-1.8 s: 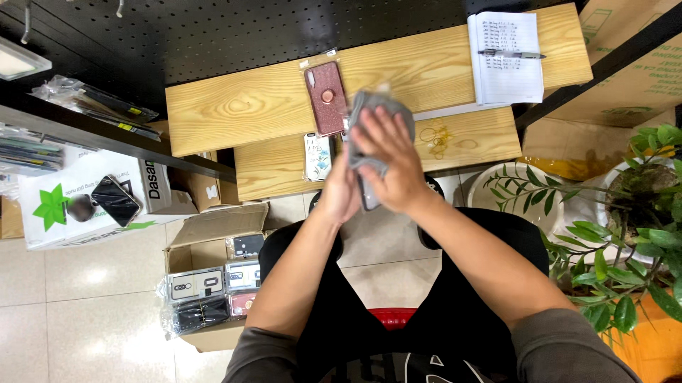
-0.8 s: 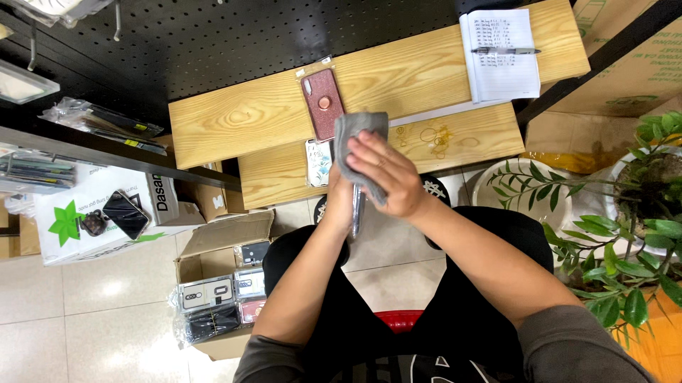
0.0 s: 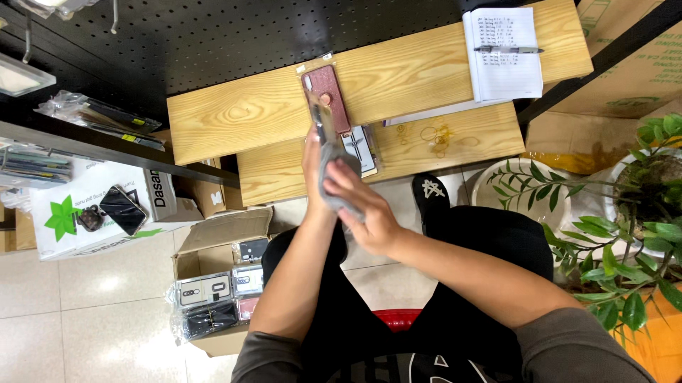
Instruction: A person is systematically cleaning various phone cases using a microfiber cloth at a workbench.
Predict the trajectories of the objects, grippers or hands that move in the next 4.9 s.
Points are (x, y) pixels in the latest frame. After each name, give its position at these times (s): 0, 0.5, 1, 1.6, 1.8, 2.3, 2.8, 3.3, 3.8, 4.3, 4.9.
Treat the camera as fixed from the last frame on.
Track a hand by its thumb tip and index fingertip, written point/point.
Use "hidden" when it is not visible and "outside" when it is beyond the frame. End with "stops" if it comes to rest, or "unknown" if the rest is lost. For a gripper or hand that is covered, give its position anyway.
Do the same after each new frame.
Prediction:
gray microfiber cloth: (340, 179) (389, 137) (359, 153) (409, 124) (391, 117) (368, 149) (375, 140) (409, 116) (368, 151) (377, 140) (407, 133)
dark green Nike phone case in plastic sleeve: (329, 149) (378, 178) (370, 173) (361, 167) (364, 176) (366, 190) (368, 196) (366, 183) (365, 191) (370, 199) (366, 187)
left hand: (316, 138)/(331, 129) (372, 171)/(373, 126) (367, 166)/(369, 154) (362, 164)/(359, 124) (367, 167)/(364, 126) (370, 183)/(378, 163) (368, 186)/(363, 140) (367, 177)/(361, 128) (365, 186)/(364, 140) (363, 191)/(363, 145) (363, 181)/(358, 127)
right hand: (341, 208)/(324, 184) (402, 153)/(380, 122) (347, 195)/(333, 168) (429, 117)/(413, 122) (392, 155)/(377, 119) (349, 194)/(330, 167) (384, 153)/(369, 131) (408, 145)/(391, 118) (357, 192)/(339, 167) (374, 179)/(355, 158) (428, 121)/(413, 132)

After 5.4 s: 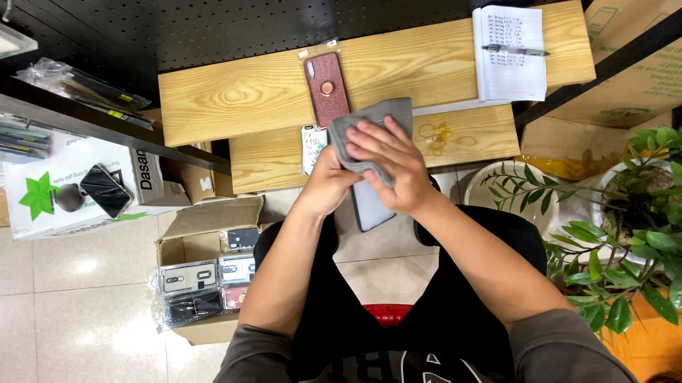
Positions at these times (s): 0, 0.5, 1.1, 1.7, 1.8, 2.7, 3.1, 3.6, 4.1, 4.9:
gray microfiber cloth: (372, 133) (391, 127) (420, 115) (397, 124) (399, 126) (364, 128) (407, 111) (335, 180) (381, 124) (388, 147)
dark green Nike phone case in plastic sleeve: (370, 187) (369, 187) (366, 175) (378, 189) (376, 186) (368, 177) (375, 180) (318, 131) (375, 178) (346, 148)
left hand: (369, 175)/(372, 141) (368, 177)/(368, 129) (361, 169)/(360, 115) (380, 183)/(384, 132) (377, 176)/(381, 128) (328, 129)/(363, 121) (375, 144)/(380, 125) (289, 110)/(306, 83) (377, 138)/(373, 119) (342, 102)/(353, 111)
right hand: (364, 171)/(347, 149) (402, 134)/(384, 119) (422, 125)/(409, 109) (407, 118)/(393, 108) (417, 113)/(407, 115) (350, 159)/(342, 124) (425, 105)/(404, 106) (317, 223)/(306, 191) (381, 127)/(375, 95) (411, 111)/(395, 113)

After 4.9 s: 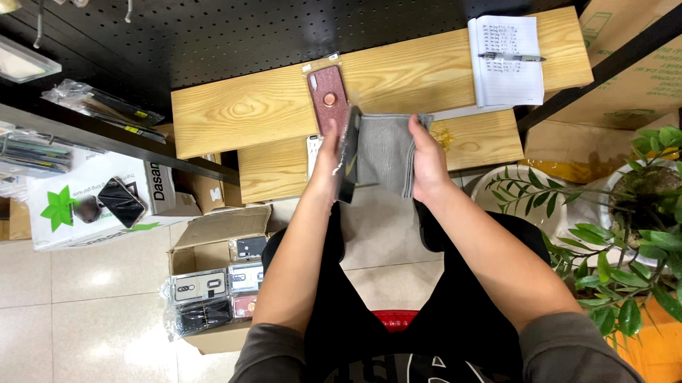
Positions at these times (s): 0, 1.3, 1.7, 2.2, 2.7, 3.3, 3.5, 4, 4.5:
gray microfiber cloth: (388, 152) (435, 114) (441, 109) (438, 109) (446, 109) (440, 105) (447, 84) (444, 103) (443, 108)
dark green Nike phone case in plastic sleeve: (347, 154) (375, 163) (371, 136) (373, 115) (390, 102) (380, 112) (361, 110) (322, 102) (331, 99)
left hand: (342, 110)/(354, 119) (368, 166)/(380, 133) (356, 144)/(357, 120) (356, 128)/(351, 110) (377, 121)/(371, 97) (356, 127)/(350, 107) (336, 127)/(334, 112) (305, 101)/(296, 98) (322, 101)/(306, 93)
right hand: (409, 117)/(394, 120) (454, 81)/(445, 91) (472, 77)/(453, 80) (471, 79)/(455, 83) (476, 76)/(458, 82) (478, 77)/(451, 83) (499, 66)/(460, 62) (477, 80)/(461, 85) (472, 84)/(459, 90)

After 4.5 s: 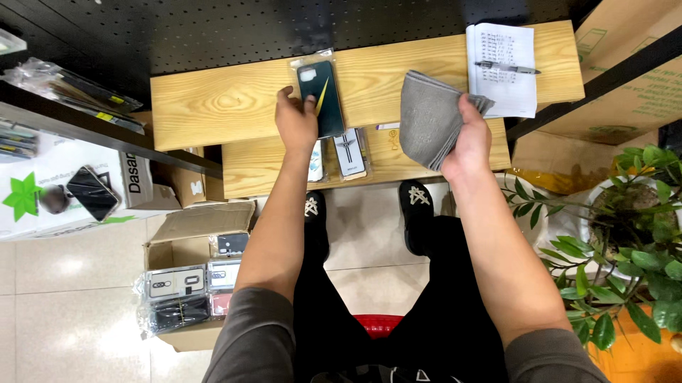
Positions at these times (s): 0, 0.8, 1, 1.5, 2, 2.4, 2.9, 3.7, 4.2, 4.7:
gray microfiber cloth: (435, 117) (432, 112) (434, 111) (434, 110) (444, 106) (444, 109) (443, 109) (427, 130) (365, 126) (352, 161)
white Bentley phone case in plastic sleeve: (348, 151) (348, 151) (348, 151) (348, 151) (348, 151) (349, 154) (346, 154) (378, 152) (363, 172) (348, 143)
left hand: (311, 100)/(295, 91) (326, 135)/(314, 95) (331, 134)/(313, 98) (327, 138)/(313, 97) (374, 173)/(363, 173) (352, 164)/(336, 173) (356, 174)/(351, 175) (377, 169)/(377, 149) (365, 177)/(361, 124) (315, 153)/(335, 120)
right hand: (465, 95)/(451, 99) (461, 90)/(448, 93) (462, 90)/(451, 92) (464, 88)/(452, 92) (474, 84)/(459, 85) (473, 86)/(464, 85) (471, 88)/(457, 87) (441, 99)/(436, 113) (341, 167)/(347, 117) (330, 194)/(316, 164)

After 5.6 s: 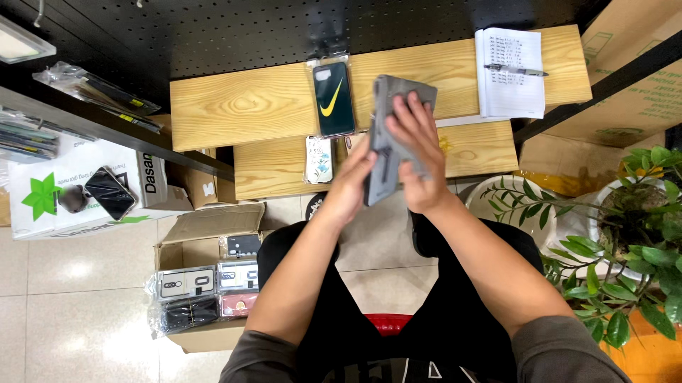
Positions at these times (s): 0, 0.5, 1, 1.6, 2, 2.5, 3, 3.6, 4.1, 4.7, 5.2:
gray microfiber cloth: (404, 122) (364, 153) (349, 169) (423, 132) (390, 163) (403, 155) (414, 125) (396, 138) (402, 124) (392, 133) (418, 124)
white Bentley phone case in plastic sleeve: (379, 154) (362, 137) (309, 117) (357, 136) (335, 132) (340, 133) (357, 134) (348, 141) (368, 144) (346, 136) (346, 130)
left hand: (375, 151)/(377, 122) (320, 135)/(358, 124) (281, 115)/(286, 90) (376, 150)/(369, 132) (361, 140)/(352, 123) (362, 140)/(357, 123) (371, 153)/(365, 131) (368, 157)/(363, 139) (377, 158)/(378, 139) (361, 149)/(357, 133) (362, 136)/(351, 121)
right hand: (408, 163)/(389, 117) (349, 199)/(333, 164) (354, 203)/(334, 180) (435, 123)/(416, 117) (394, 146)/(381, 139) (408, 143)/(394, 134) (420, 135)/(403, 120) (396, 136)/(388, 140) (415, 130)/(400, 114) (392, 132)/(382, 127) (427, 117)/(417, 115)

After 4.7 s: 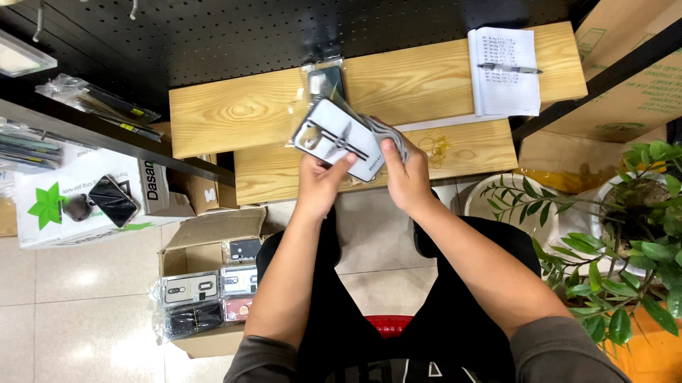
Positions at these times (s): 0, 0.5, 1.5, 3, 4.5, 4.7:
gray microfiber cloth: (385, 136) (410, 127) (418, 121) (422, 127) (406, 133) (349, 181)
white Bentley phone case in plastic sleeve: (340, 140) (340, 135) (355, 143) (371, 162) (370, 166) (335, 133)
left hand: (355, 153)/(351, 138) (355, 141)/(344, 126) (360, 147)/(357, 140) (368, 161)/(365, 126) (371, 153)/(356, 132) (335, 140)/(319, 121)
right hand: (384, 136)/(375, 131) (418, 120)/(410, 118) (439, 107)/(432, 118) (435, 121)/(426, 112) (414, 125)/(402, 110) (347, 216)/(337, 181)

